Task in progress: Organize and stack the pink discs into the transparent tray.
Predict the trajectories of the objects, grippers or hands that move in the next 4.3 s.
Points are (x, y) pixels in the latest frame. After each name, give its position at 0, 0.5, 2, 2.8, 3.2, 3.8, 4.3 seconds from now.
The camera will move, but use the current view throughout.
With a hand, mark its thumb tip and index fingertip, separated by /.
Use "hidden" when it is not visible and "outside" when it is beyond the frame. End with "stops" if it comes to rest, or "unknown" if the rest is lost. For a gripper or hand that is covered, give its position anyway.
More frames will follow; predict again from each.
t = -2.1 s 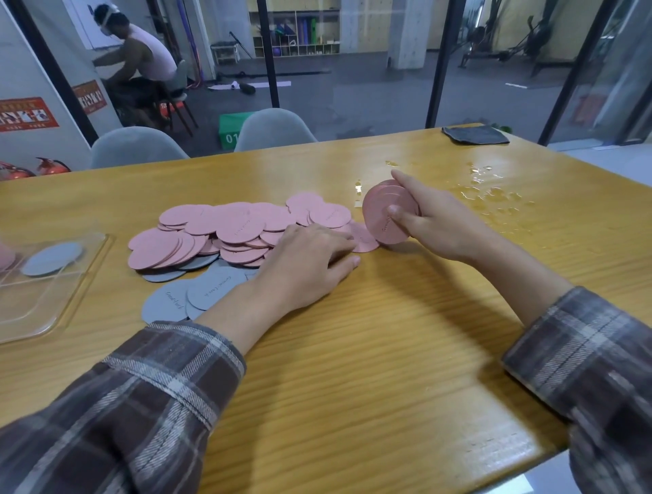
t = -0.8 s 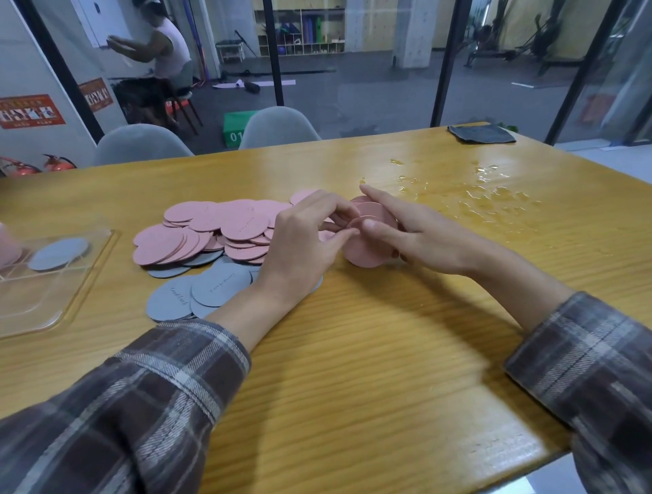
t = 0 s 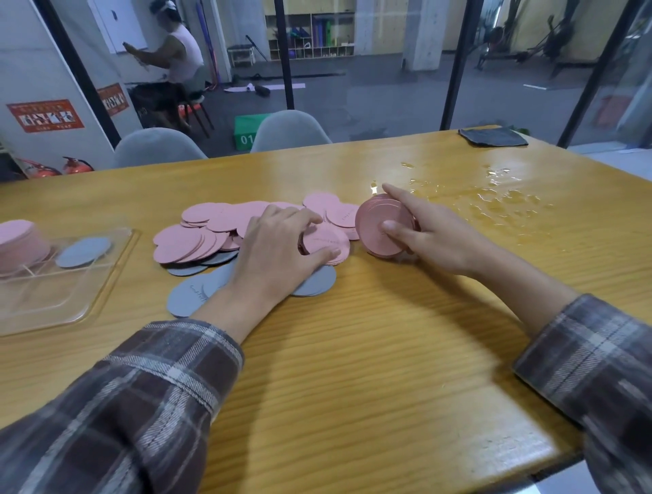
stack of pink discs: (384, 226) (384, 226) (379, 228) (381, 226) (380, 227) (371, 232) (375, 229)
pink disc: hidden hidden (326, 245) (324, 249) (335, 257) (367, 240) hidden
left hand: (335, 249)/(317, 223) (335, 254)/(333, 219) (323, 242)/(313, 228) (328, 248)/(324, 238) (342, 268)/(335, 236) (361, 235)/(348, 225) (332, 268)/(319, 246)
right hand: (385, 224)/(383, 183) (389, 216)/(385, 183) (381, 229)/(377, 185) (386, 229)/(383, 188) (384, 230)/(381, 189) (372, 238)/(371, 192) (378, 237)/(374, 187)

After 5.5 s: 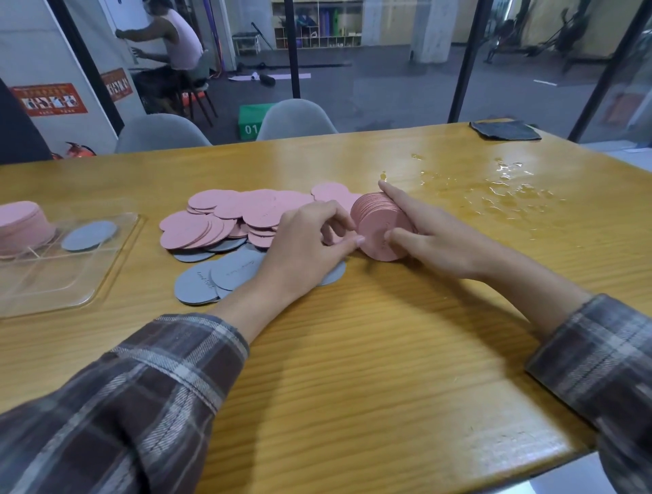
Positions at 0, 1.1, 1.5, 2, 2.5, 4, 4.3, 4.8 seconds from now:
stack of pink discs: (381, 225) (387, 219) (379, 216) (374, 224) (372, 228) (209, 245) (40, 260) outside
pink disc: hidden (344, 257) (371, 235) hidden hidden hidden hidden hidden
left hand: (362, 239)/(351, 232) (341, 244)/(355, 227) (354, 224)/(348, 223) (367, 227)/(347, 186) (361, 235)/(347, 194) (187, 241)/(185, 230) (4, 253)/(18, 244) outside
right hand: (390, 233)/(381, 181) (391, 226)/(391, 175) (388, 214)/(383, 175) (381, 235)/(380, 179) (375, 244)/(379, 190) (222, 238)/(219, 219) (58, 252)/(72, 233) outside

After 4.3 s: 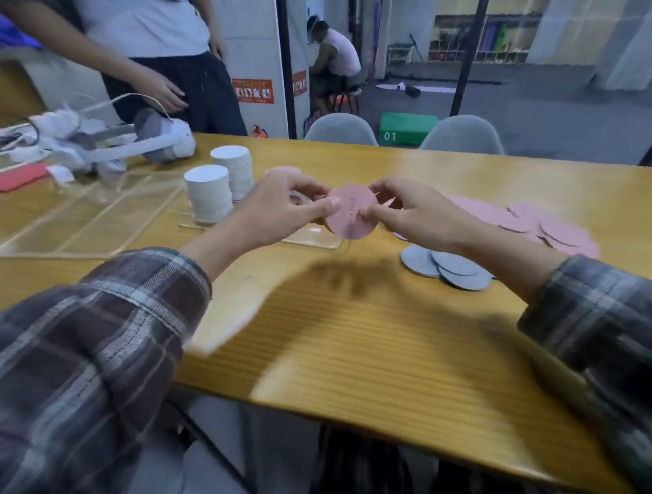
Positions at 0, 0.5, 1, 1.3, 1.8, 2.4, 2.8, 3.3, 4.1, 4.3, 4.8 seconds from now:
stack of pink discs: (351, 211) (263, 198) (261, 211) stops
stack of pink discs: hidden hidden hidden hidden hidden hidden hidden (502, 256) (521, 241) stops
left hand: (343, 200)/(335, 197) (246, 191)/(252, 200) (248, 191)/(246, 194) (249, 183)/(253, 184) (395, 205)/(398, 203) (484, 237)/(469, 213) (482, 245)/(471, 228) (482, 263)/(480, 236) (471, 244)/(467, 246) (463, 251)/(468, 235) (448, 229)/(466, 226)
right hand: (362, 208)/(361, 197) (274, 192)/(279, 197) (268, 195)/(275, 203) (287, 189)/(288, 189) (425, 215)/(417, 204) (498, 253)/(494, 225) (500, 260)/(493, 238) (509, 258)/(511, 246) (528, 231)/(530, 237) stops

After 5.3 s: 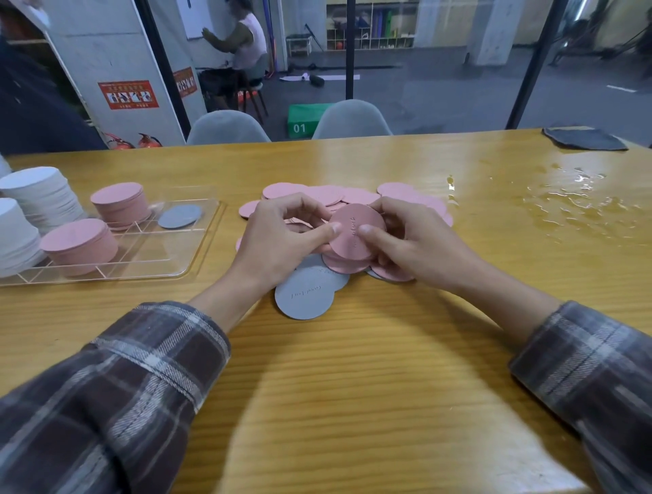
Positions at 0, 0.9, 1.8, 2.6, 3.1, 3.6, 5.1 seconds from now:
stack of pink discs: (359, 231) (375, 225) (375, 226) (374, 227) (372, 224) (390, 218) (388, 226)
pink disc: (345, 261) (345, 261) (345, 257) (344, 234) (370, 224) hidden hidden
left hand: (338, 228)/(328, 221) (306, 239)/(320, 219) (355, 262)/(336, 244) (323, 231)/(318, 227) (353, 234)/(337, 230) (355, 257)/(347, 239) (352, 236)/(350, 214)
right hand: (363, 225)/(363, 229) (380, 219)/(380, 220) (380, 217)/(379, 222) (379, 215)/(380, 230) (375, 218)/(380, 229) (393, 208)/(392, 214) (395, 214)/(394, 228)

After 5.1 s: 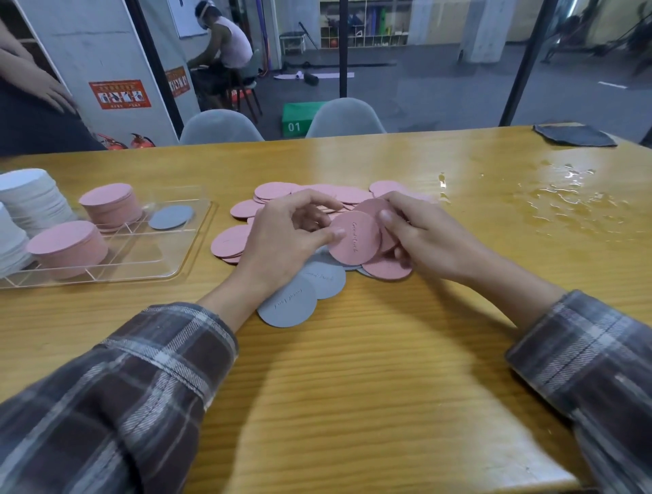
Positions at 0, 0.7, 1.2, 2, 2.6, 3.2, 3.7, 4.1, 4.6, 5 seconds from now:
stack of pink discs: (378, 224) (395, 218) (384, 222) (331, 229) (313, 225) (313, 224) (310, 225) (303, 228) (313, 227) (314, 222)
pink disc: (387, 264) (387, 261) (365, 258) hidden hidden hidden hidden hidden hidden hidden
pink disc: hidden (236, 240) (236, 240) (258, 247) (251, 248) (251, 249) (252, 248) (287, 235) hidden hidden
pink disc: hidden hidden hidden hidden hidden hidden hidden hidden (256, 250) (269, 245)
left hand: (342, 235)/(340, 213) (387, 265)/(352, 248) (349, 251)/(351, 234) (267, 227)/(270, 216) (271, 238)/(260, 243) (262, 244)/(254, 228) (255, 233)/(258, 223) (276, 225)/(268, 222) (268, 244)/(254, 231) (259, 232)/(252, 232)
right hand: (385, 212)/(385, 227) (399, 208)/(394, 205) (395, 208)/(389, 221) (333, 216)/(329, 215) (316, 215)/(313, 211) (316, 213)/(310, 206) (317, 211)/(308, 210) (312, 207)/(293, 214) (314, 218)/(308, 200) (322, 207)/(310, 200)

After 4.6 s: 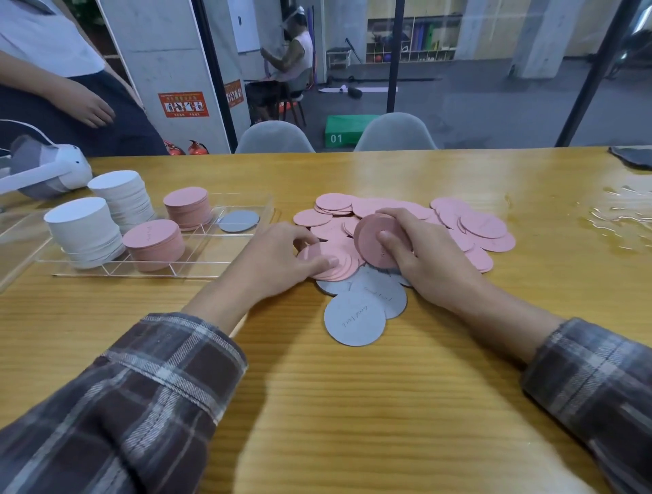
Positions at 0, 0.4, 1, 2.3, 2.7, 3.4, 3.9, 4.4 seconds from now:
pink disc: (322, 259) (337, 255) (365, 244) hidden hidden hidden hidden hidden
pink disc: hidden hidden hidden hidden (335, 262) (358, 251) (371, 241) hidden
left hand: (336, 255)/(320, 240) (329, 242)/(322, 241) (349, 235)/(345, 232) (353, 248)/(338, 244) (345, 252)/(331, 245) (333, 250)/(345, 230) (355, 238)/(344, 240) (347, 257)/(335, 238)
right hand: (384, 232)/(377, 214) (394, 221)/(379, 213) (392, 219)/(370, 220) (389, 223)/(370, 227) (389, 223)/(381, 200) (392, 224)/(380, 205) (392, 218)/(374, 209) (396, 229)/(391, 203)

